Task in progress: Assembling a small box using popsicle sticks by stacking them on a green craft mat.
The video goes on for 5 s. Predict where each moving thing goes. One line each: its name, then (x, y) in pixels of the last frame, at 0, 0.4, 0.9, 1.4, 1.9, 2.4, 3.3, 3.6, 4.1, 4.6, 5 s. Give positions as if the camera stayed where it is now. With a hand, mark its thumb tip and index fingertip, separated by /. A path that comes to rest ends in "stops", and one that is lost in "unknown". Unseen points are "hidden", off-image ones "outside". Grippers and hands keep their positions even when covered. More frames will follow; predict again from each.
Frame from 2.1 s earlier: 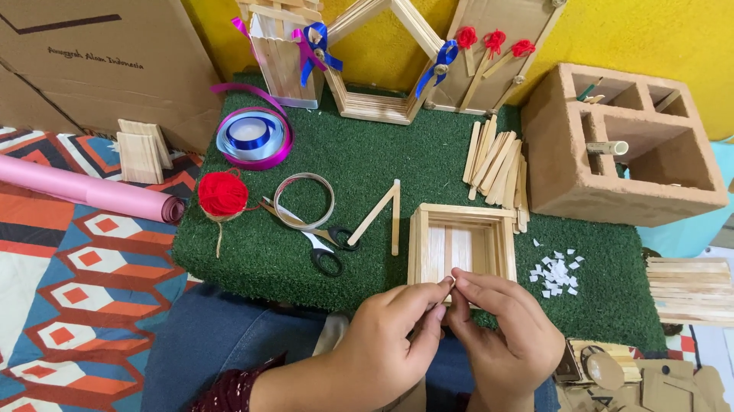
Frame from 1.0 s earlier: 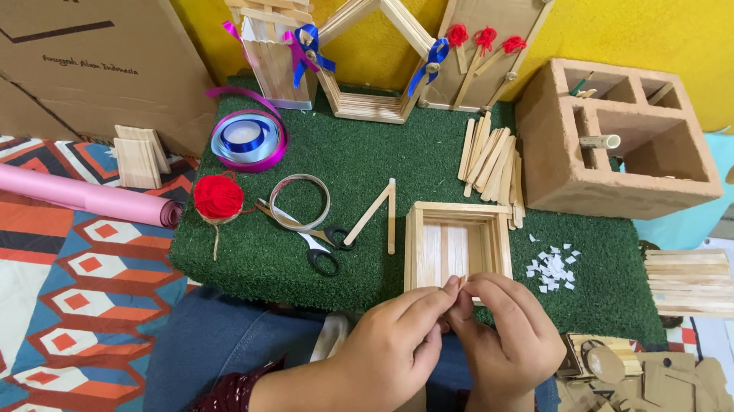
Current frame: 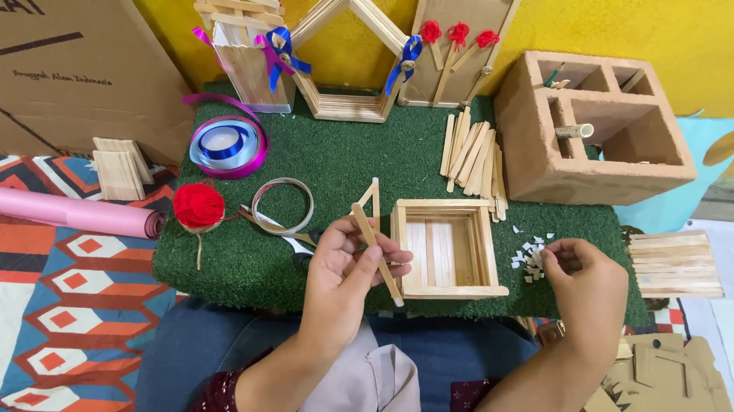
wooden popsicle stick: (377, 254) (370, 249) (376, 253) (372, 268) (381, 270) (383, 270) (386, 269) (391, 276) (368, 270) (386, 299) (377, 274)
left hand: (376, 250)/(374, 223) (366, 242)/(362, 218) (416, 282)/(415, 277) (414, 280)/(415, 278) (416, 283)/(414, 282) (415, 284)/(413, 280) (417, 282)/(414, 279) (420, 284)/(416, 282) (409, 274)/(410, 272) (420, 286)/(416, 284) (417, 282)/(419, 282)
right hand: (548, 258)/(551, 255) (538, 258)/(536, 247) (432, 295)/(433, 283) (428, 284)/(431, 271) (428, 291)/(431, 275) (428, 291)/(430, 272) (427, 293)/(431, 273) (426, 294)/(432, 274) (426, 289)/(428, 273) (421, 286)/(429, 271) (454, 277)/(454, 271)

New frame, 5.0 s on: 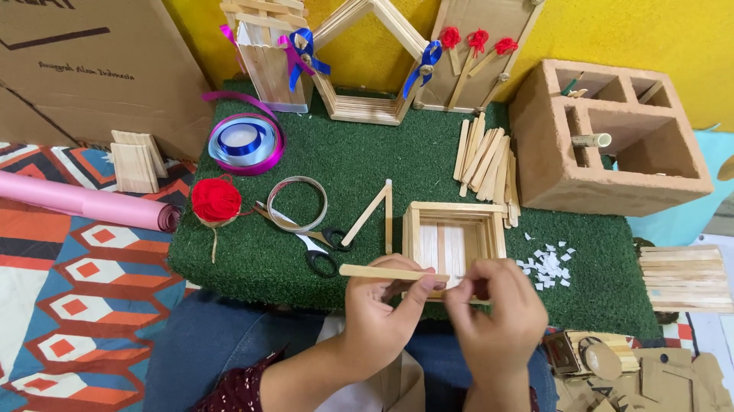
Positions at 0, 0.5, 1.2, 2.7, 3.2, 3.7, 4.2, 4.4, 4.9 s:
wooden popsicle stick: (393, 274) (382, 233) (443, 219) (454, 210) stops
left hand: (433, 282)/(435, 283) (406, 248)/(413, 242) (408, 224)/(422, 198) (414, 211)/(420, 200) (415, 213)/(419, 202) (414, 212)/(419, 204) (411, 207)/(420, 196) (407, 207)/(420, 201) (412, 209)/(418, 204)
right hand: (468, 280)/(469, 273) (563, 268)/(563, 260) (510, 244)/(518, 220) (500, 214)/(493, 206) (497, 217)/(493, 212) (497, 221)/(492, 214) (506, 221)/(499, 215) stops

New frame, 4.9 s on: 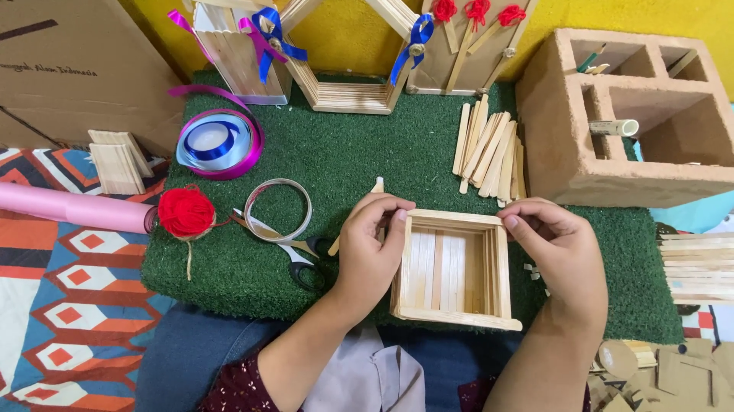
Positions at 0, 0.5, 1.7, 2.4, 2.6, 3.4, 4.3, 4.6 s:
wooden popsicle stick: (335, 246) (335, 246) (371, 230) (424, 356) hidden hidden hidden hidden
left hand: (404, 216)/(411, 211) (396, 227)/(414, 212) (376, 249)/(376, 232) (423, 373)/(427, 360) (424, 374)/(434, 356) (389, 391)/(397, 374) (402, 400)/(404, 387) (400, 390)/(400, 381)
right hand: (509, 222)/(505, 213) (530, 224)/(516, 213) (570, 252)/(574, 241) (440, 368)/(442, 333) (438, 367)/(442, 334) (403, 394)/(409, 364) (414, 390)/(416, 365) (414, 375)/(418, 348)

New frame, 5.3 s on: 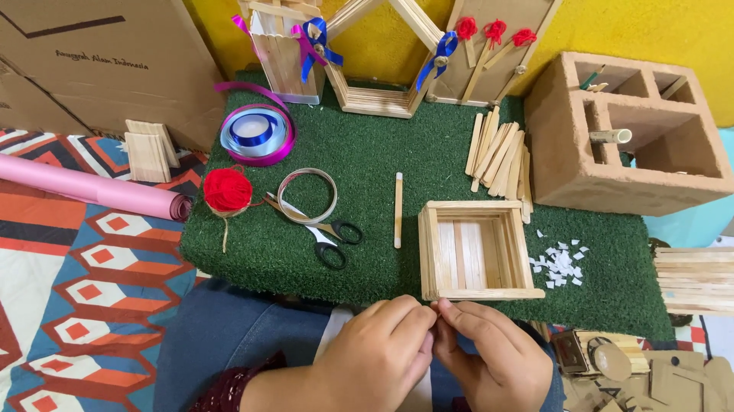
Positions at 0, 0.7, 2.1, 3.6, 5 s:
wooden popsicle stick: hidden hidden (460, 321) (407, 251) (406, 279)
left hand: (425, 341)/(436, 323) (430, 332)/(442, 296) (445, 345)/(457, 315) (398, 240)/(393, 222) (448, 289)/(451, 288)
right hand: (434, 336)/(443, 306) (441, 322)/(450, 304) (472, 323)/(480, 310) (588, 270)/(588, 249) (451, 293)/(457, 280)

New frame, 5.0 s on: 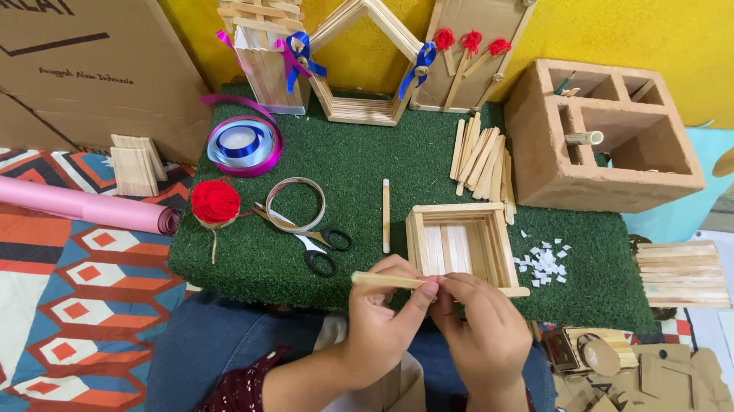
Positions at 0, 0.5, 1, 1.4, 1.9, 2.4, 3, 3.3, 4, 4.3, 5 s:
wooden popsicle stick: (395, 280) (397, 274) (400, 273) (402, 278) (399, 277) (402, 286) (400, 292) (397, 296) (395, 308) (386, 293) (414, 329)
left hand: (435, 289)/(438, 287) (436, 284)/(435, 290) (434, 284)/(431, 290) (435, 287)/(432, 295) (432, 286)/(429, 292) (436, 290)/(437, 285) (436, 295)/(437, 290) (436, 296)/(436, 291) (437, 299)/(435, 300) (430, 289)/(435, 286) (445, 317)/(450, 299)
right hand: (439, 293)/(444, 280) (441, 298)/(448, 283) (435, 298)/(444, 282) (441, 306)/(447, 286) (437, 302)/(444, 284) (434, 300)/(445, 286) (438, 300)/(445, 289) (434, 306)/(445, 288) (437, 302)/(448, 286) (454, 296)/(459, 285) (446, 298)/(460, 289)

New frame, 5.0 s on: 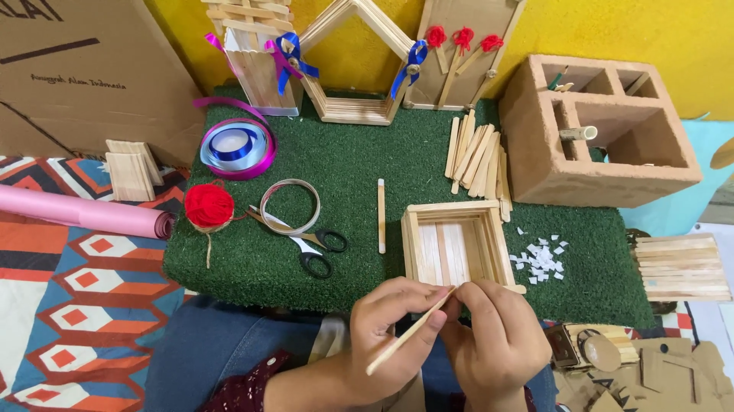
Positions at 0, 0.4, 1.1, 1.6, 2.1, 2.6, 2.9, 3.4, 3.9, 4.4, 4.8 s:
wooden popsicle stick: (411, 331) (381, 276) (384, 257) (422, 211) (443, 226) (464, 200) (450, 208) (448, 210) (451, 209) (454, 211) (458, 211)
left hand: (442, 318)/(447, 300) (419, 282)/(431, 273) (415, 265)/(428, 257) (396, 220)/(411, 185) (413, 229)/(424, 196) (428, 230)/(415, 182) (418, 242)/(411, 201) (415, 226)/(415, 204) (410, 212)/(415, 202) (412, 212)/(416, 206) (408, 226)/(416, 197)
right hand: (443, 298)/(457, 290) (535, 285)/(536, 274) (559, 264)/(563, 260) (581, 241)/(578, 231) (485, 238)/(478, 225) (510, 206)/(512, 190) (492, 213)/(493, 201) (491, 215)/(491, 205) (492, 218)/(492, 207) (495, 217)/(494, 210) (516, 223)/(507, 208)

